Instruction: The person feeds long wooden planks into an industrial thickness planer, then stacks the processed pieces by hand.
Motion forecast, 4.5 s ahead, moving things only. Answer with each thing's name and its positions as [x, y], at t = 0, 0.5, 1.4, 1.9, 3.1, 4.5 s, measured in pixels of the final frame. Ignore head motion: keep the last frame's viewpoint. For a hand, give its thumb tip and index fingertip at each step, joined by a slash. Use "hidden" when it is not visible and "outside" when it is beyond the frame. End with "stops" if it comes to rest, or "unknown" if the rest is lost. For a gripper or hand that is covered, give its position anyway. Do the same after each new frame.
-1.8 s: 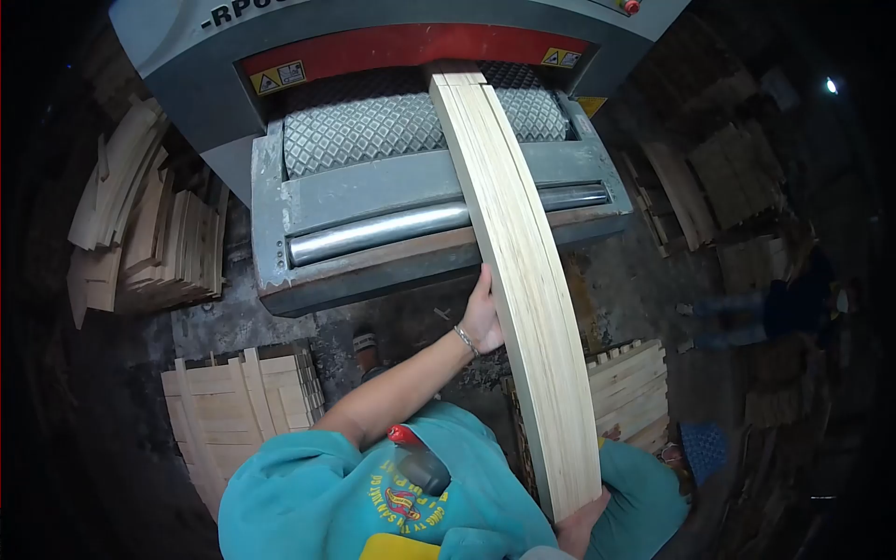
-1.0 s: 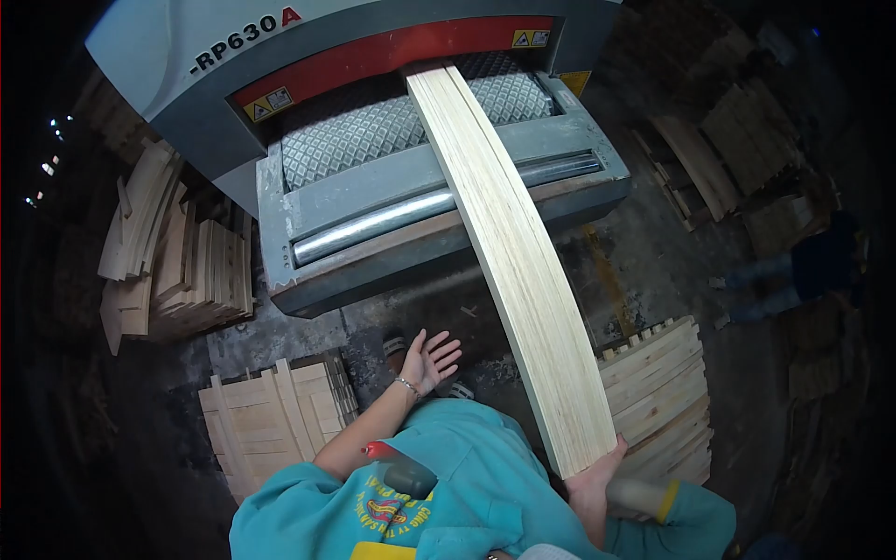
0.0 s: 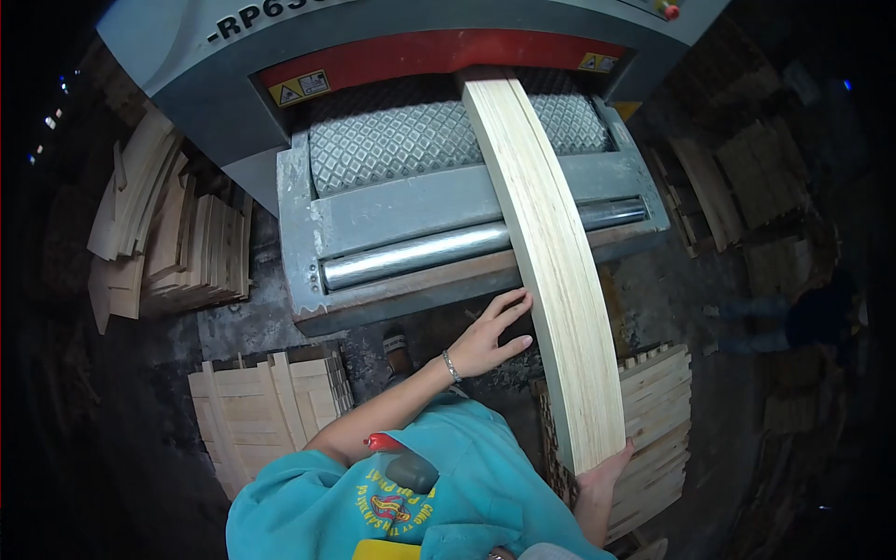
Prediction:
bundle of curved wooden planks: [557, 259] [519, 204] [537, 261] [519, 246] stops
bundle of curved wooden planks: [280, 402] [280, 402] [280, 402] [280, 402] [333, 452] [334, 471]
left hand: [528, 342]/[533, 297] [514, 308]/[520, 259] [419, 403]/[425, 399] [381, 472]/[383, 466] [330, 481]/[341, 481] [319, 474]/[330, 470]
right hand: [629, 435]/[605, 412] [624, 407]/[602, 385] [605, 360]/[585, 351] [537, 378]/[520, 386] [313, 444]/[300, 442] [310, 467]/[304, 460]

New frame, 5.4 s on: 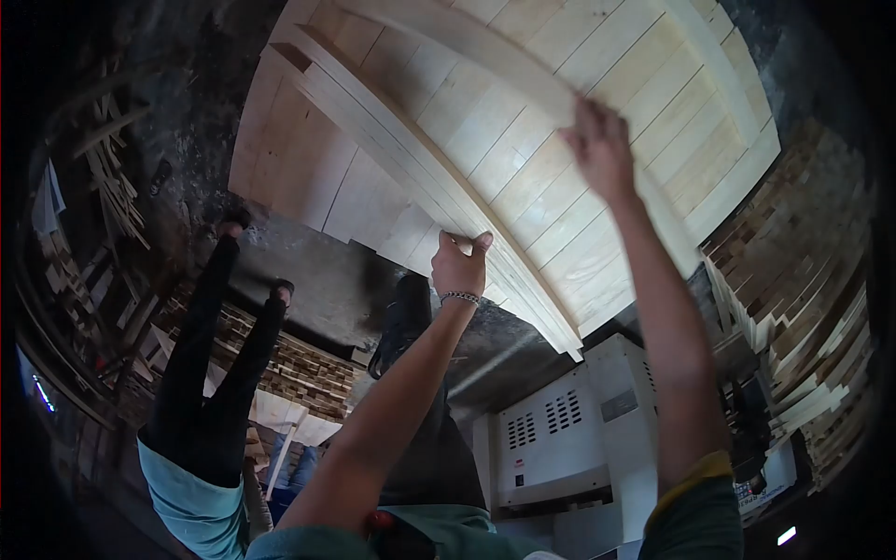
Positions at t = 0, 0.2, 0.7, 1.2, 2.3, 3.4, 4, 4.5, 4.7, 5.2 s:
bundle of curved wooden planks: [441, 196] [450, 191] [439, 180] [448, 187] outside outside outside outside outside outside
left hand: [489, 239]/[458, 239] [491, 234]/[462, 239] [487, 236]/[462, 240] [484, 234]/[459, 239] [490, 558]/[480, 538] outside outside [466, 556]/outside outside [466, 559]/[460, 552]
right hand: [564, 130]/[580, 97] [504, 193]/[500, 188] [648, 24]/outside [520, 284]/[534, 239] outside outside outside outside outside outside

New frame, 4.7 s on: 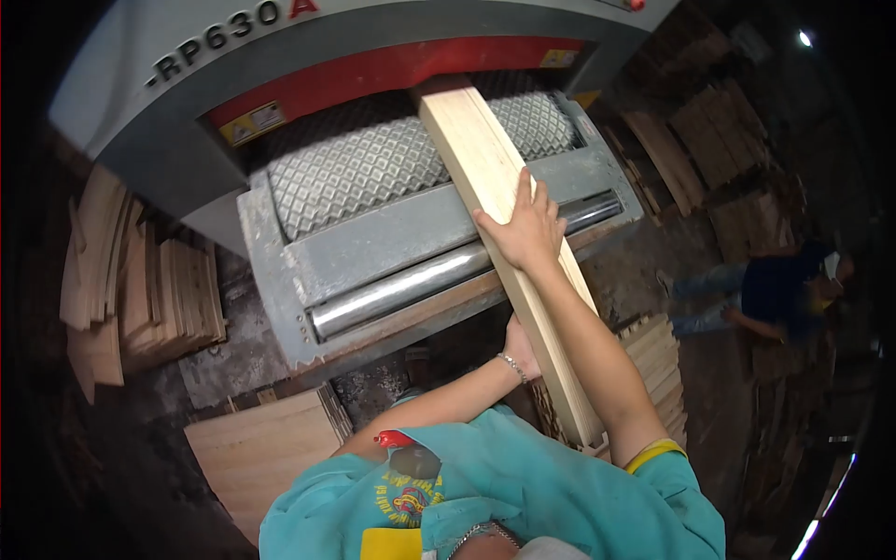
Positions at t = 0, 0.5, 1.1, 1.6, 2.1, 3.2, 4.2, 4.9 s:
bundle of curved wooden planks: [515, 224] [532, 238] [520, 211] [463, 123] stops
bundle of curved wooden planks: hidden hidden [252, 427] [252, 427] [252, 427] [258, 399] [219, 430] [234, 467]
left hand: [529, 300]/[565, 300] [467, 385]/[484, 367] [410, 514]/[412, 512] [353, 491]/[357, 488] [354, 445]/[353, 444] [347, 429]/[349, 431] [303, 442]/[308, 435] [263, 452]/[268, 438]
right hand: [481, 217]/[532, 172] [530, 343]/[558, 284] [543, 343]/[559, 296] [344, 436]/[340, 425] [328, 383]/[334, 384] [311, 382]/[323, 387] [271, 414]/[283, 402] [306, 483]/[316, 446]

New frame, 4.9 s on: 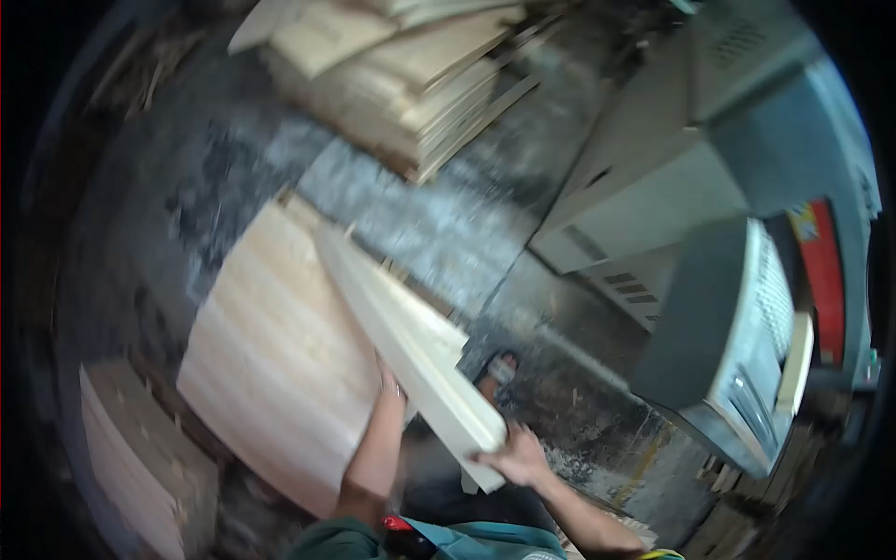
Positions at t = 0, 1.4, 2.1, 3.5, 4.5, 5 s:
bundle of curved wooden planks: [410, 357] outside outside [728, 549] [750, 515] [759, 524]
left hand: [381, 337]/[397, 328] [675, 534]/[676, 545] [688, 545]/outside [722, 528]/[718, 531] [697, 541]/[695, 538] [696, 539]/[692, 538]
right hand: [473, 459]/[508, 425] outside outside outside outside outside

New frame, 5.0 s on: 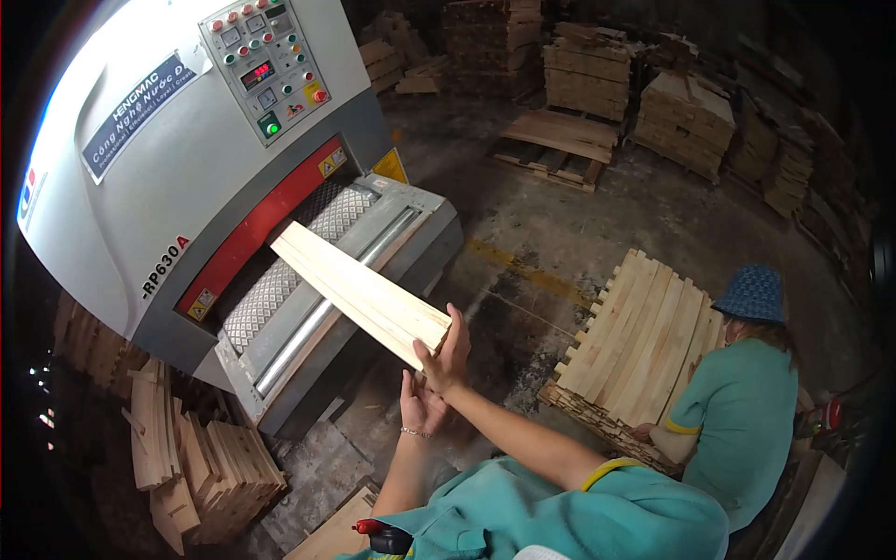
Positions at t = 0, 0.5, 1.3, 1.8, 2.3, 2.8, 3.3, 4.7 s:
bundle of curved wooden planks: [364, 294] [357, 279] [341, 268] [337, 260] [336, 253] [284, 236] stops
bundle of curved wooden planks: hidden hidden [330, 525] [330, 525] [330, 525] [330, 525] [330, 525] [370, 512]
left hand: [405, 371]/[432, 357] [434, 517]/[432, 523] [449, 521]/[450, 523] [441, 525]/[444, 526] [414, 533]/[423, 536] [379, 545]/[388, 544] [375, 509]/[378, 507] [378, 502]/[386, 494]
right hand: [413, 344]/[447, 308] [393, 352]/[411, 312] [368, 332]/[380, 295] [356, 322]/[369, 284] [351, 308]/[360, 276] [412, 375]/[428, 356] [364, 490]/[371, 488] [354, 500]/[364, 500]

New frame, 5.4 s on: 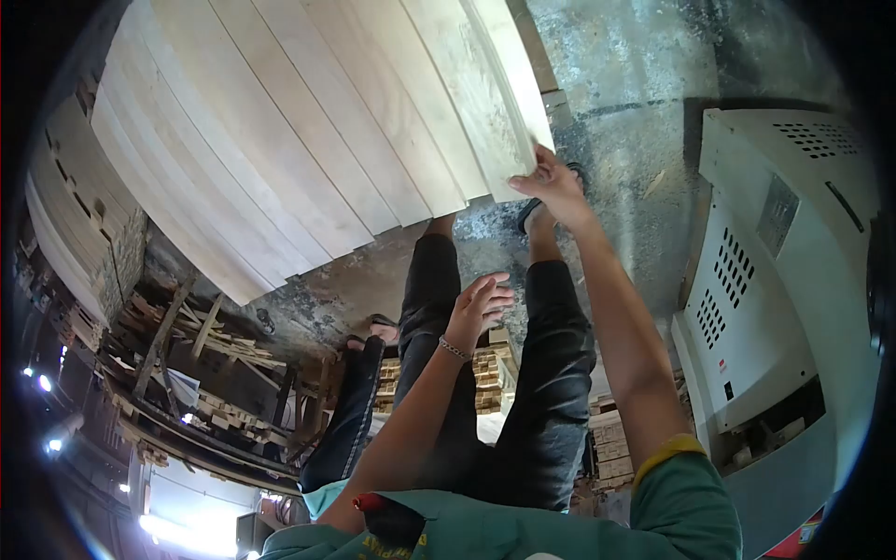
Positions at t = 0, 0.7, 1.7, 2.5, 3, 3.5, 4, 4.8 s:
bundle of curved wooden planks: [483, 77] [422, 48] [579, 528] [597, 540] [610, 554] [619, 553] outside outside
left hand: [489, 281]/[505, 279] [336, 98]/[401, 108] outside [609, 535]/[603, 525] [498, 451]/[499, 440] [490, 446]/[489, 440] [485, 442]/[483, 433] [481, 443]/[480, 436]
right hand: [510, 181]/[525, 144] [515, 385]/[535, 321] [451, 552]/[496, 545] outside outside outside outside outside

